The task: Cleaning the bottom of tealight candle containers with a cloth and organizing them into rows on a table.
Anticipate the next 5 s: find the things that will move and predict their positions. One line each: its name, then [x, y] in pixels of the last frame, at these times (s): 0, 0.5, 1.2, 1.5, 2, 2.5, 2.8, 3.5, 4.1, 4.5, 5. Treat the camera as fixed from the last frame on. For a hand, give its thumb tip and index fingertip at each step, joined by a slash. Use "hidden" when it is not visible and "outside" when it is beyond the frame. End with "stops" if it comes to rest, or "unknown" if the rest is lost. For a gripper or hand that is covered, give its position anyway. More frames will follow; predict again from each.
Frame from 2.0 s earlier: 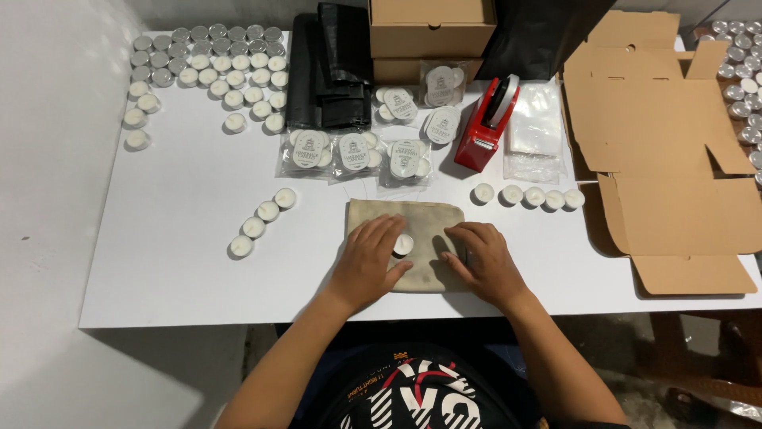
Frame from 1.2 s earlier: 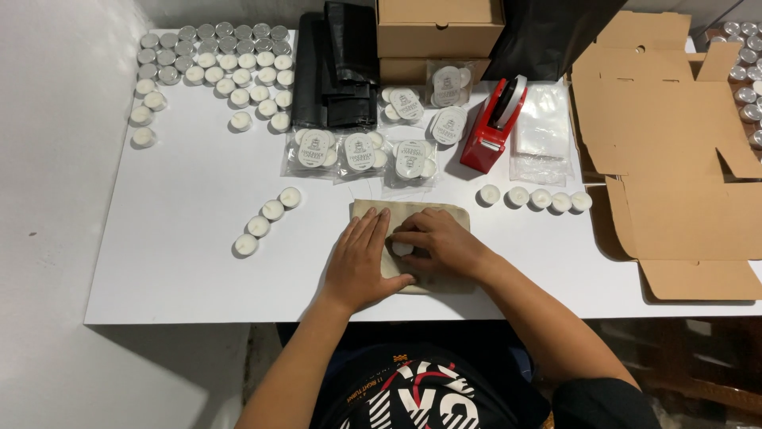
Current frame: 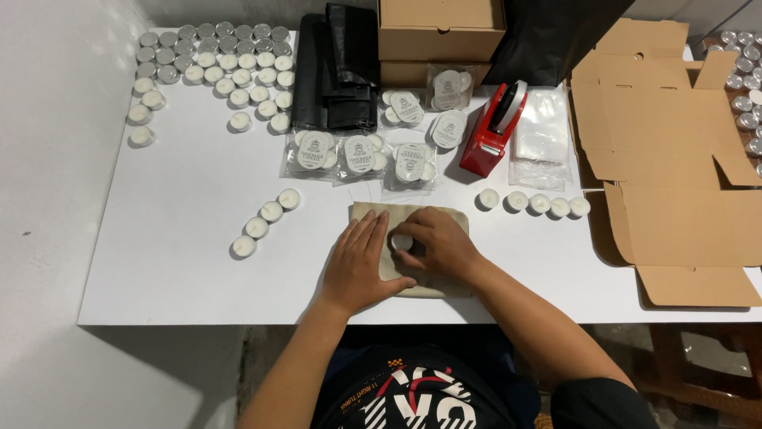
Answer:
white tealight candle in metal cup: [402, 241] [400, 230] [412, 222] [411, 220] [398, 254] [421, 214] [402, 239] [402, 244] [401, 238] [402, 257] [400, 260]
right hand: [395, 252]/[396, 230] [397, 243]/[396, 222] [410, 233]/[409, 212] [408, 230]/[407, 210] [394, 267]/[390, 246] [419, 224]/[416, 204] [399, 249]/[400, 227] [397, 252]/[398, 233] [399, 244]/[397, 226] [394, 269]/[395, 249] [395, 275]/[396, 252]

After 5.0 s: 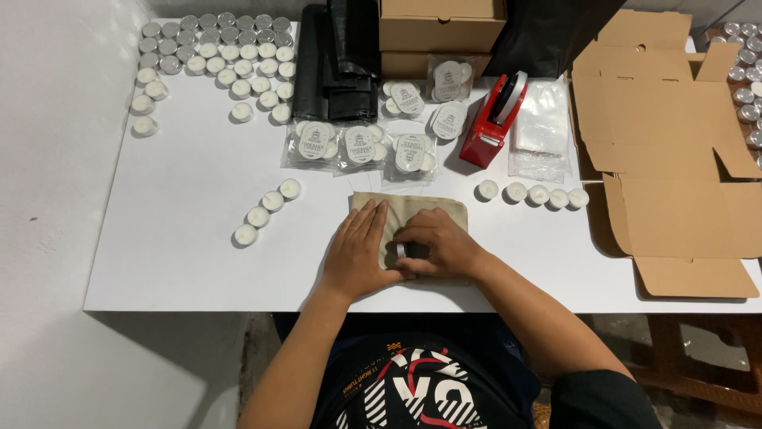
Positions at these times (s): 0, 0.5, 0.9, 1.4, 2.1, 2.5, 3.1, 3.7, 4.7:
white tealight candle in metal cup: [400, 250] [402, 247] [404, 231] [402, 227] [400, 245] [403, 227] [399, 233] [487, 221] [484, 223]
left hand: [410, 275]/[385, 205] [408, 275]/[385, 205] [413, 275]/[385, 206] [413, 276]/[385, 205] [409, 275]/[385, 205] [412, 275]/[386, 205] [414, 277]/[386, 205] [417, 276]/[387, 207] [269, 232]/[249, 217]
right hand: [395, 265]/[397, 243] [397, 259]/[392, 237] [397, 243]/[396, 220] [399, 234]/[397, 219] [395, 255]/[392, 235] [397, 235]/[394, 220] [397, 247]/[394, 222] [482, 228]/[497, 212] [468, 226]/[475, 224]

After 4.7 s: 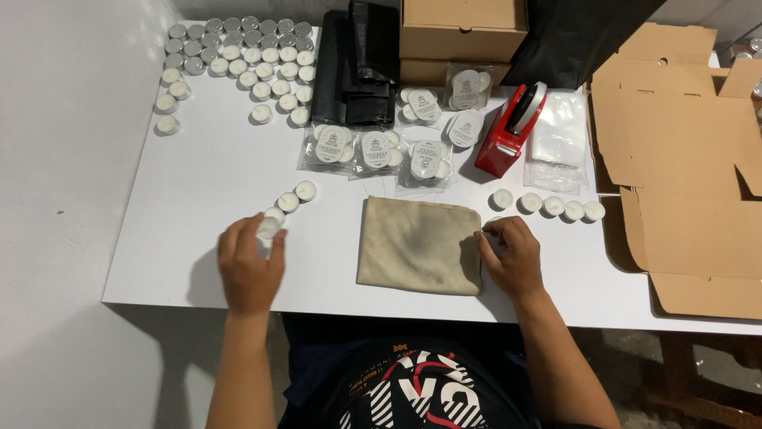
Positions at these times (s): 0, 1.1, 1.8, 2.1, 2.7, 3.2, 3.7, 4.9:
white tealight candle in metal cup: [267, 229] [417, 247] [417, 239] [417, 233] [411, 240] [409, 249] [409, 251] [411, 231]
left hand: [280, 231]/[262, 216] [420, 280]/[399, 215] [422, 280]/[398, 213] stops
right hand: [478, 232]/[485, 231] [413, 259]/[410, 238] [414, 251]/[411, 232] [411, 245]/[412, 224] [408, 252]/[407, 231] [403, 262]/[396, 239] [405, 262]/[405, 241] [411, 239]/[407, 222]

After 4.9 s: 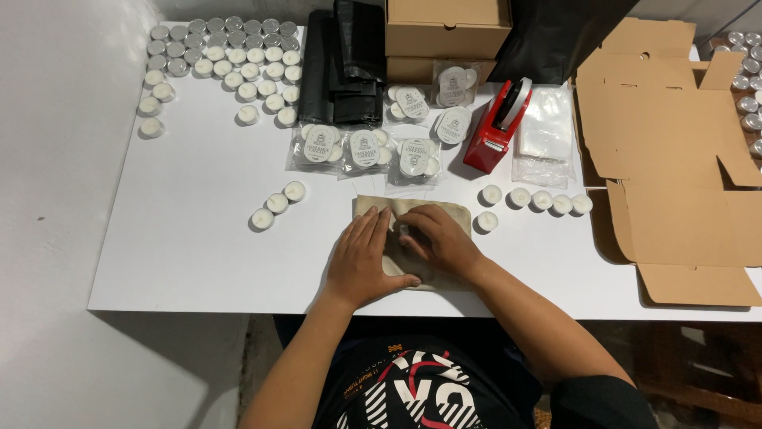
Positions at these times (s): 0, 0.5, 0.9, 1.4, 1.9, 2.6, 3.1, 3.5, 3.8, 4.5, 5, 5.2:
white tealight candle in metal cup: [404, 230] [402, 243] [404, 242] [411, 259] [416, 265] [408, 246] [408, 256] [409, 248] [410, 236] [412, 238] [407, 239] [408, 252]
left hand: [420, 283]/[387, 211] [416, 283]/[387, 212] [417, 283]/[388, 212] [412, 280]/[389, 213] [413, 281]/[390, 214] [411, 279]/[389, 213] [405, 275]/[388, 212] [412, 280]/[389, 212] [418, 280]/[389, 213] [416, 278]/[389, 213] [415, 278]/[390, 212] [410, 278]/[389, 212]
right hand: [404, 238]/[399, 221] [398, 252]/[398, 234] [399, 253]/[401, 235] [396, 260]/[401, 255] [419, 280]/[398, 262] [404, 258]/[404, 235] [402, 268]/[403, 244] [401, 259]/[401, 238] [413, 233]/[406, 225] [405, 248]/[408, 227] [407, 252]/[406, 229] [405, 264]/[405, 241]

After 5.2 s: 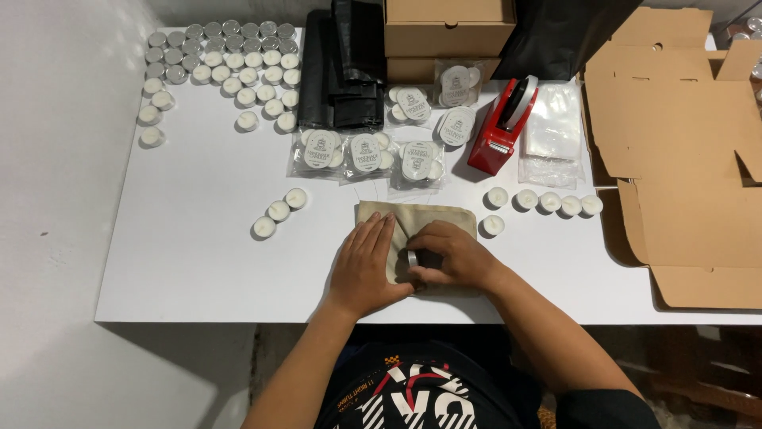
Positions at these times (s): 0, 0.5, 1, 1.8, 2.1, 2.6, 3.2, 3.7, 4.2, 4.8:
white tealight candle in metal cup: [412, 259] [415, 256] [414, 240] [416, 260] [414, 233] [414, 236] [414, 247] [415, 250] [415, 242] [414, 241]
right hand: [409, 271]/[409, 248] [410, 268]/[410, 246] [411, 254]/[411, 229] [409, 270]/[411, 249] [415, 241]/[414, 223] [411, 246]/[410, 221] [409, 256]/[412, 239] [407, 259]/[409, 240] [409, 256]/[411, 228] [410, 255]/[407, 228]

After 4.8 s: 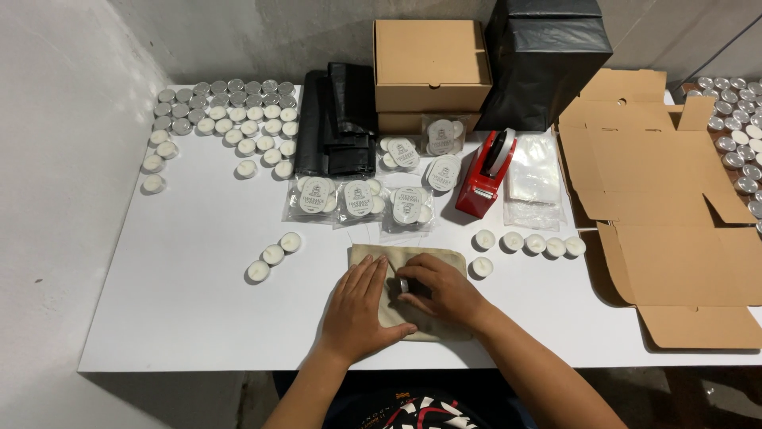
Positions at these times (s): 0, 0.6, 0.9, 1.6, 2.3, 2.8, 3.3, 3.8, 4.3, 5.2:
white tealight candle in metal cup: [404, 285] [404, 284] [406, 287] [404, 283] [405, 283] [406, 284] [409, 290] [406, 285] [405, 293] [404, 303]
right hand: [400, 299]/[397, 272] [399, 299]/[399, 271] [404, 281]/[402, 270] [398, 298]/[399, 270] [398, 297]/[401, 269] [404, 284]/[403, 271] [407, 282]/[402, 276] [400, 297]/[399, 272] [402, 307]/[398, 281] [396, 317]/[398, 294]

